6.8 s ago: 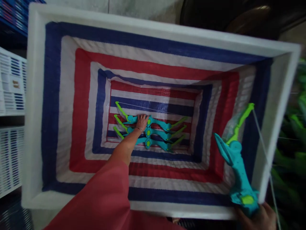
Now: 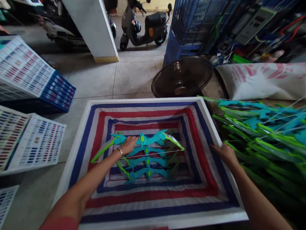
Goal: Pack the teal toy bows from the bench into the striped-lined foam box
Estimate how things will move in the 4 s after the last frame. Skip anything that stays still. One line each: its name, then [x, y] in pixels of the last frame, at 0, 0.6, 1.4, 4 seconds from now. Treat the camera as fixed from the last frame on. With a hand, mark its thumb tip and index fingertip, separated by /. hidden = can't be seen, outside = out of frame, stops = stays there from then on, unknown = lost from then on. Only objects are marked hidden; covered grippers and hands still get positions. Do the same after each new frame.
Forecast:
teal toy bow with green tips: [142, 139] [145, 128] [145, 127] [148, 142]
left hand: [134, 144]/[139, 140] [140, 130]/[143, 127] [141, 127]/[142, 124] [182, 198]/[183, 195]
right hand: [211, 143]/[219, 147] [213, 148]/[222, 149] [214, 149]/[222, 150] [263, 187]/[275, 189]

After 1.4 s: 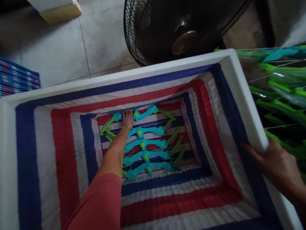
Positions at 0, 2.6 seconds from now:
teal toy bow with green tips: [137, 114] [119, 188]
left hand: [130, 117]/[131, 111] outside

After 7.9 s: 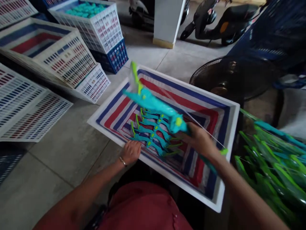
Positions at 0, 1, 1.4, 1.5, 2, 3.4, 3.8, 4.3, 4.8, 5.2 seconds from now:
teal toy bow with green tips: [178, 122] [148, 140] stops
left hand: [140, 145]/[141, 145] [144, 144]/[144, 143] [148, 132]/[149, 131] [153, 126]/[153, 125] [162, 118]/[161, 113] [160, 119]/[161, 113] [160, 119]/[161, 113] [159, 119]/[161, 113] [160, 120]/[161, 114] [160, 121]/[160, 115]
right hand: [173, 133]/[176, 130] [152, 144]/[152, 142] [164, 136]/[164, 135] [169, 130]/[168, 130] [167, 113]/[169, 113] [159, 130]/[159, 127] [159, 131]/[159, 127] [163, 117]/[166, 114] [164, 116]/[167, 112] [164, 115]/[167, 112]

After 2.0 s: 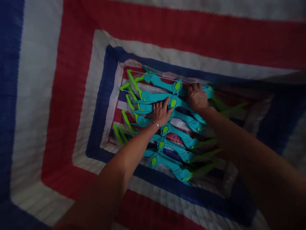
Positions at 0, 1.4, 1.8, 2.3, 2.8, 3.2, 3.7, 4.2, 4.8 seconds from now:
left hand: [171, 109]/[167, 98] [167, 112]/[168, 97] [167, 111]/[168, 97] [167, 111]/[168, 97] [168, 113]/[168, 100] [168, 115]/[167, 102] [168, 115]/[167, 105] [162, 119]/[162, 110] [177, 108]/[179, 96]
right hand: [181, 94]/[185, 91] [170, 132]/[169, 125] [170, 133]/[169, 125] [175, 108]/[178, 97] [175, 102]/[181, 91] [175, 102]/[181, 91] outside outside outside

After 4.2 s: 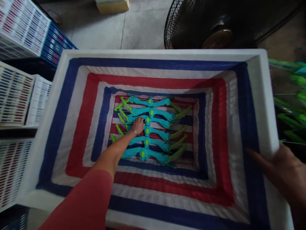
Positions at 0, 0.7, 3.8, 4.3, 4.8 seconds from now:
left hand: [144, 123]/[144, 117] [152, 115]/[152, 107] unknown
right hand: [250, 153]/[265, 143] [248, 144]/[260, 145] unknown

